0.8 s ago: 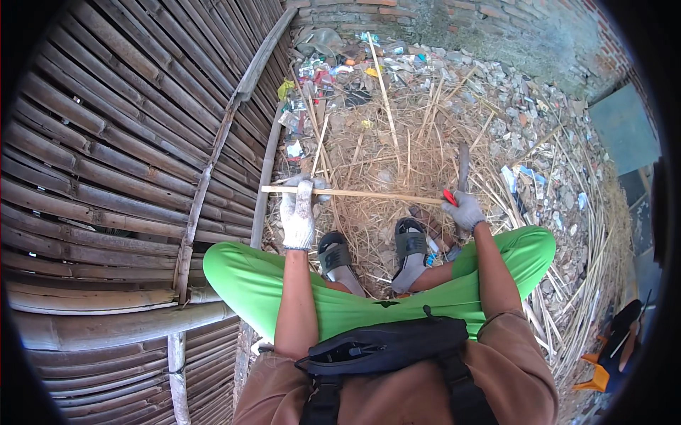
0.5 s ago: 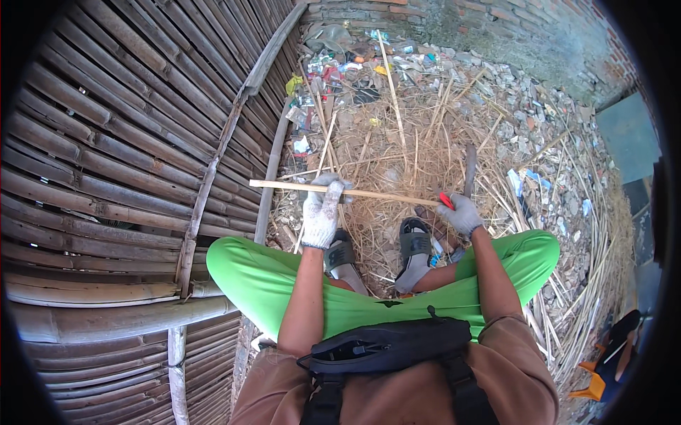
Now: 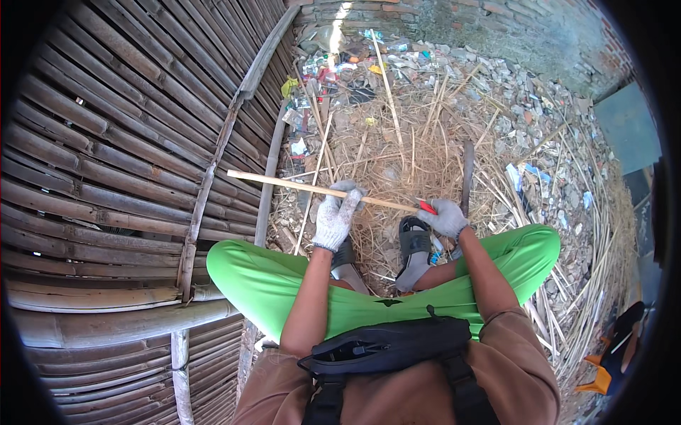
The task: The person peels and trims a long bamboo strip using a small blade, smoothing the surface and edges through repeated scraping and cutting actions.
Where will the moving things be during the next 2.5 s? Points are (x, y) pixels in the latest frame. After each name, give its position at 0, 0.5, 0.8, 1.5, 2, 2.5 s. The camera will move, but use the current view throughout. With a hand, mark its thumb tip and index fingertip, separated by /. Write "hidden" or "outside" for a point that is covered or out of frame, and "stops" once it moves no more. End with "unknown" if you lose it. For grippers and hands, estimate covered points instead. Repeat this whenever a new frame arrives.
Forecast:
long bamboo strip: (330, 192) (333, 200) (340, 200) (330, 196) (339, 202) (351, 210)
small red-handled knife: (427, 206) (430, 206) (454, 186) (416, 200) (386, 201) (393, 165)
left hand: (356, 193)/(356, 187) (276, 184)/(290, 178) (224, 200)/(235, 193) (248, 200)/(257, 191) (324, 188)/(338, 186) (365, 293)/(378, 271)
right hand: (418, 215)/(428, 213) (421, 213)/(432, 214) (445, 189)/(454, 193) (411, 206)/(420, 209) (378, 205)/(385, 214) (381, 161)/(377, 178)

